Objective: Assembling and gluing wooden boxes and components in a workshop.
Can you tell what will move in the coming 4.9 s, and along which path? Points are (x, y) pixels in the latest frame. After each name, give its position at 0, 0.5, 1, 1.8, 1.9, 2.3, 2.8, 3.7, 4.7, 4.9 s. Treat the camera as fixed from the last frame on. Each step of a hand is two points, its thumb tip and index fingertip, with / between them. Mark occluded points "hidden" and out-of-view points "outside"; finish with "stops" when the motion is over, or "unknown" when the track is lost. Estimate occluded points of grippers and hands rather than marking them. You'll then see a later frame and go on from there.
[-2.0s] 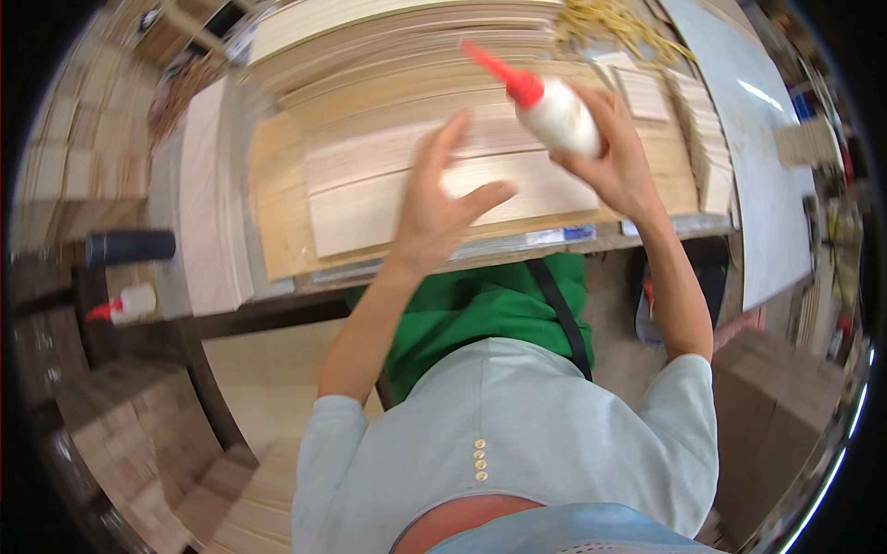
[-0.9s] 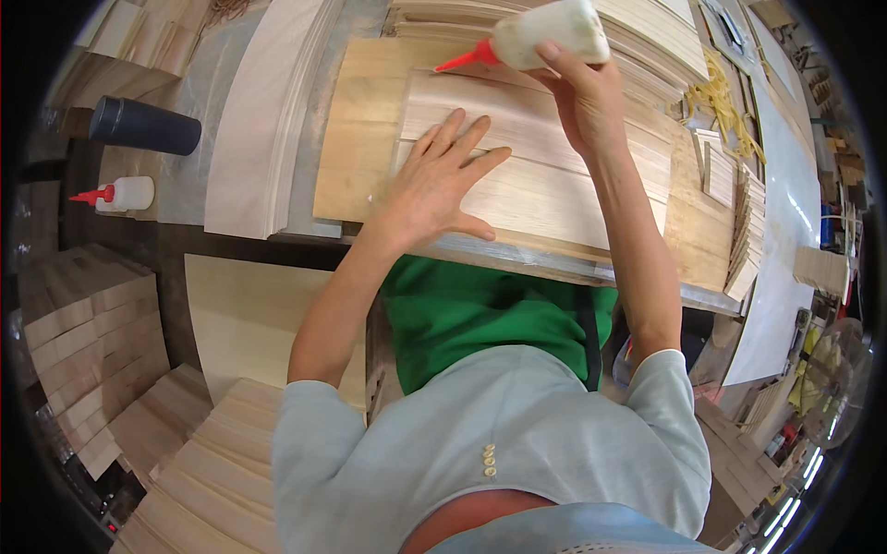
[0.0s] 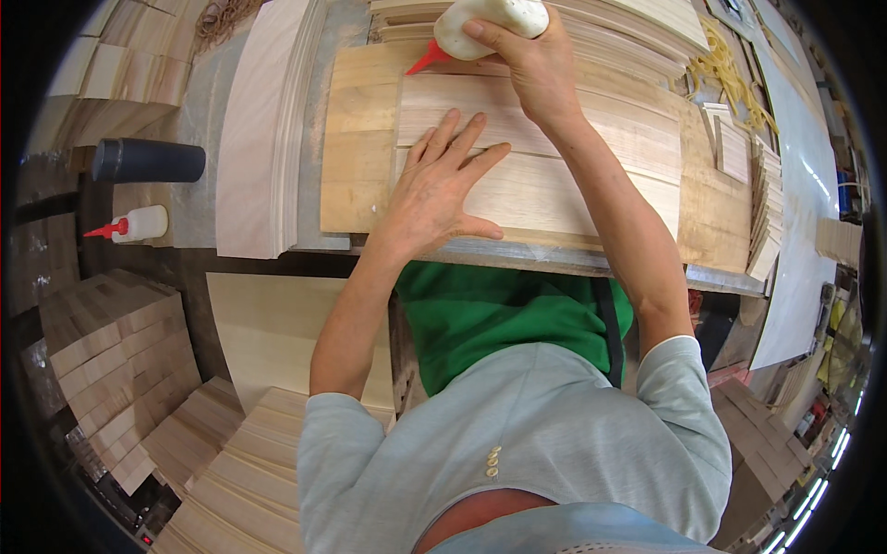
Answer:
white glue bottle with red nozzle: (482, 26) (562, 35) (687, 89) (745, 143) (692, 126) (488, 90) (505, 99) (740, 181) (734, 160) (734, 167)
right hand: (473, 21)/outside (556, 35)/(581, 13) (683, 93)/(702, 76) (754, 152)/(749, 128) (706, 134)/(699, 107) (477, 101)/(499, 63) (488, 118)/(521, 70) (739, 189)/(751, 165) (739, 164)/(738, 155) (740, 170)/(738, 160)

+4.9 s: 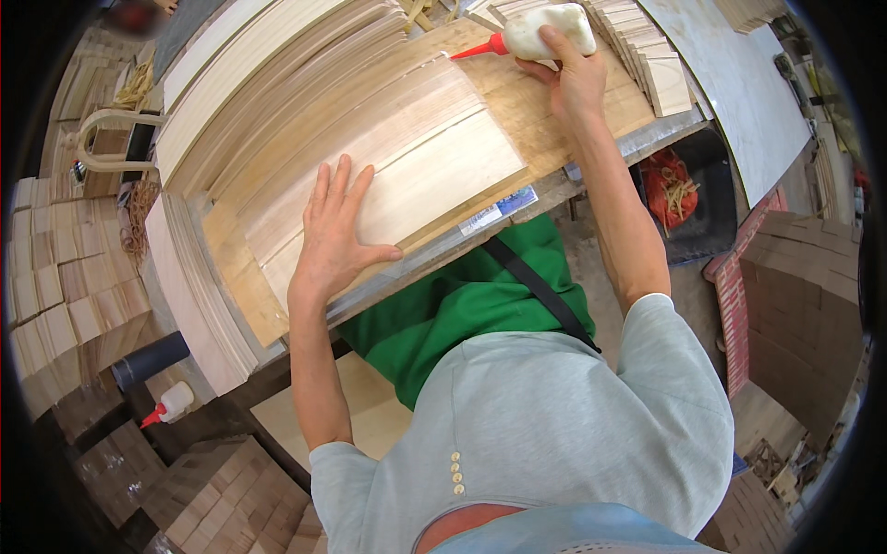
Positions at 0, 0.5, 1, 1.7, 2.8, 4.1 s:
white glue bottle with red nozzle: (543, 32) (577, 68) (614, 118) (416, 63) (222, 240) (204, 145)
right hand: (546, 30)/(546, 21) (585, 68)/(581, 55) (623, 117)/(620, 100) (413, 76)/(400, 39) (229, 249)/(208, 223) (200, 152)/(196, 122)

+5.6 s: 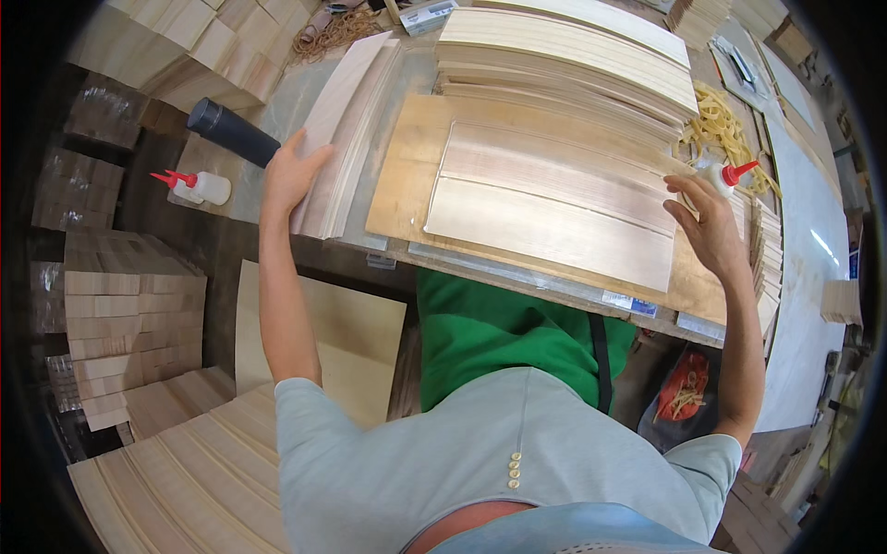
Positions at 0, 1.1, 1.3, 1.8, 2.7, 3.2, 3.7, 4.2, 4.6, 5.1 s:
thin pinkish plywood panel: (327, 122) (586, 202) (571, 195) (591, 202) (580, 198) (581, 199) (580, 198) (578, 197) (578, 196) (567, 192)
small square wooden end piece: hidden (736, 223) (736, 223) (736, 223) (719, 264) (723, 280) (726, 280) (697, 264) stops
small square wooden end piece: hidden hidden hidden hidden (745, 256) (745, 256) (745, 256) (745, 256) (745, 256) (719, 257)
left hand: (329, 152)/(302, 136) (455, 159)/(465, 150) (448, 156)/(458, 145) (518, 176)/(532, 160) (558, 189)/(572, 179) (560, 188)/(572, 178) (561, 186)/(574, 174) (562, 185)/(575, 174) (560, 186)/(577, 174) (561, 209)/(588, 169)
right hand: (672, 203)/(672, 183) (683, 229)/(683, 215) (677, 228)/(678, 212) (674, 232)/(674, 216) (715, 231)/(715, 212) (702, 290)/(742, 288) (721, 296)/(738, 285) (691, 281)/(702, 267) (674, 284)/(695, 259) (708, 285)/(722, 225)

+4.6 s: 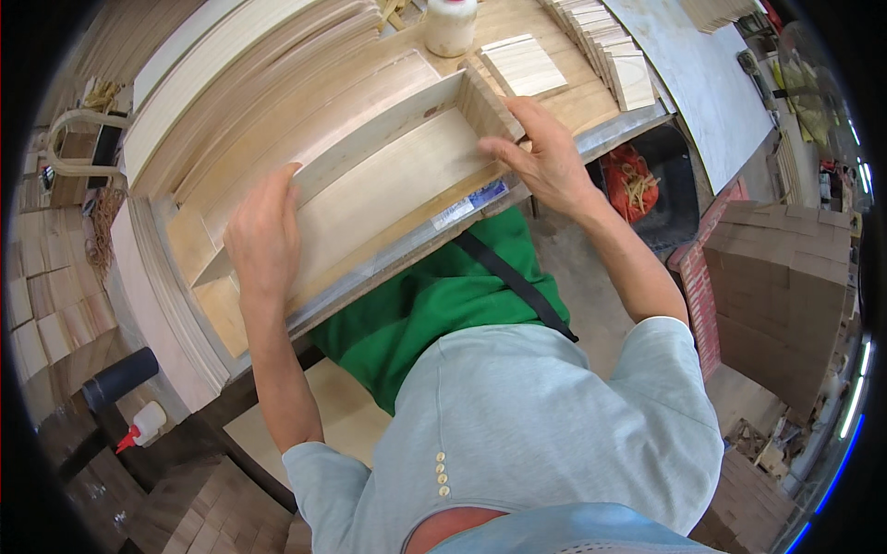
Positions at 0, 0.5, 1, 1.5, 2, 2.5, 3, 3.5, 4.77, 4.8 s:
long grooved wooden side panel: (333, 118) (333, 118) (333, 118) (333, 118) (333, 118) (333, 118) (325, 135) (273, 116) (344, 186) (345, 178)
small square wooden end piece: (524, 66) (522, 70) (390, 171) (204, 329) (216, 312) stops
left hand: (291, 191)/(293, 166) (302, 215)/(278, 166) (459, 204)/(393, 138) (215, 334)/(201, 328) (229, 312)/(210, 305) (228, 322)/(188, 309) (269, 196)/(247, 159) (172, 186)/(173, 164) (258, 346)/(214, 247) (256, 343)/(212, 246)
right hand: (489, 145)/(493, 99) (546, 99)/(506, 37) (462, 206)/(444, 62) (494, 65)/(476, 41) unknown

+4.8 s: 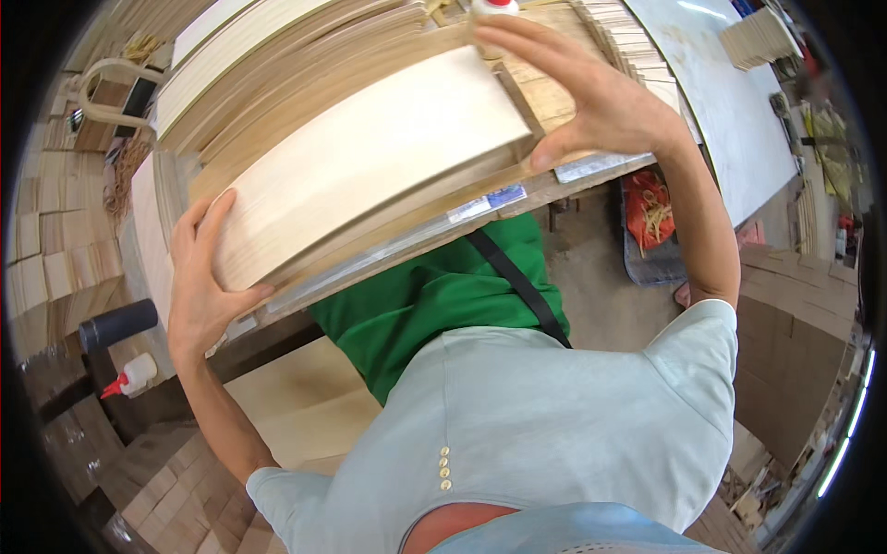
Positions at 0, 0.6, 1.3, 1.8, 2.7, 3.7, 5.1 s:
long grooved wooden side panel: (374, 155) (404, 145) (347, 168) (347, 175) (389, 201) (389, 208) (389, 208)
left hand: (262, 298)/(236, 196) (293, 266)/(274, 170) (249, 311)/(209, 221) (255, 310)/(198, 225) (225, 297)/(224, 268) (209, 300)/(164, 262) (235, 285)/(225, 236)
right hand: (534, 159)/(486, 40) (554, 170)/(502, 53) (572, 172)/(518, 56) (562, 170)/(524, 48) (551, 110)/(532, 86) outside (554, 107)/(534, 83)

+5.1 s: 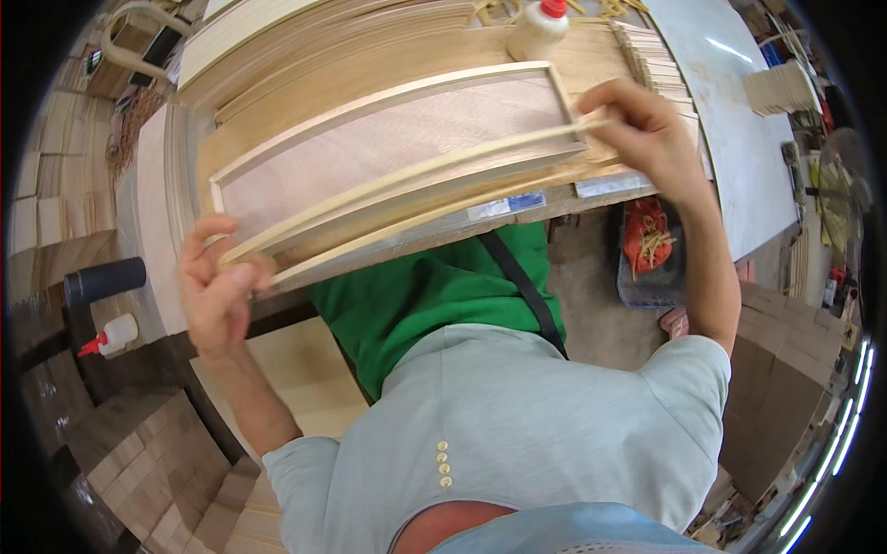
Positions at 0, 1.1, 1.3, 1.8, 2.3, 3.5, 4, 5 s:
long grooved wooden side panel: (374, 97) (374, 97) (374, 97) (382, 96) (377, 98) (427, 199) (411, 200) (411, 200)
long grooved wooden side panel: (409, 201) (409, 201) (409, 201) (408, 193) (406, 196) (394, 118) (387, 116) (387, 116)
thin pinkish plywood panel: (392, 150) (392, 150) (392, 150) (396, 146) (393, 149) (409, 163) (396, 160) (396, 160)
small square wooden end piece: (220, 205) (220, 205) (220, 205) (220, 224) (221, 217) (239, 220) stops
wide yellow rubber band: (409, 177) (367, 89) (372, 91) hidden hidden hidden hidden hidden
left hand: (244, 256)/(240, 202) (215, 174)/(228, 161) (215, 174)/(230, 169) (235, 191)/(229, 163) (221, 220)/(220, 193) (235, 251)/(212, 213) (193, 285)/(186, 251) (412, 202)/(402, 182)
right hand: (594, 130)/(578, 103) (581, 64)/(562, 62) (578, 71)/(558, 69) (577, 76)/(559, 66) (585, 94)/(568, 132) (607, 66)/(596, 32) (565, 12)/(565, 8) (503, 180)/(509, 166)

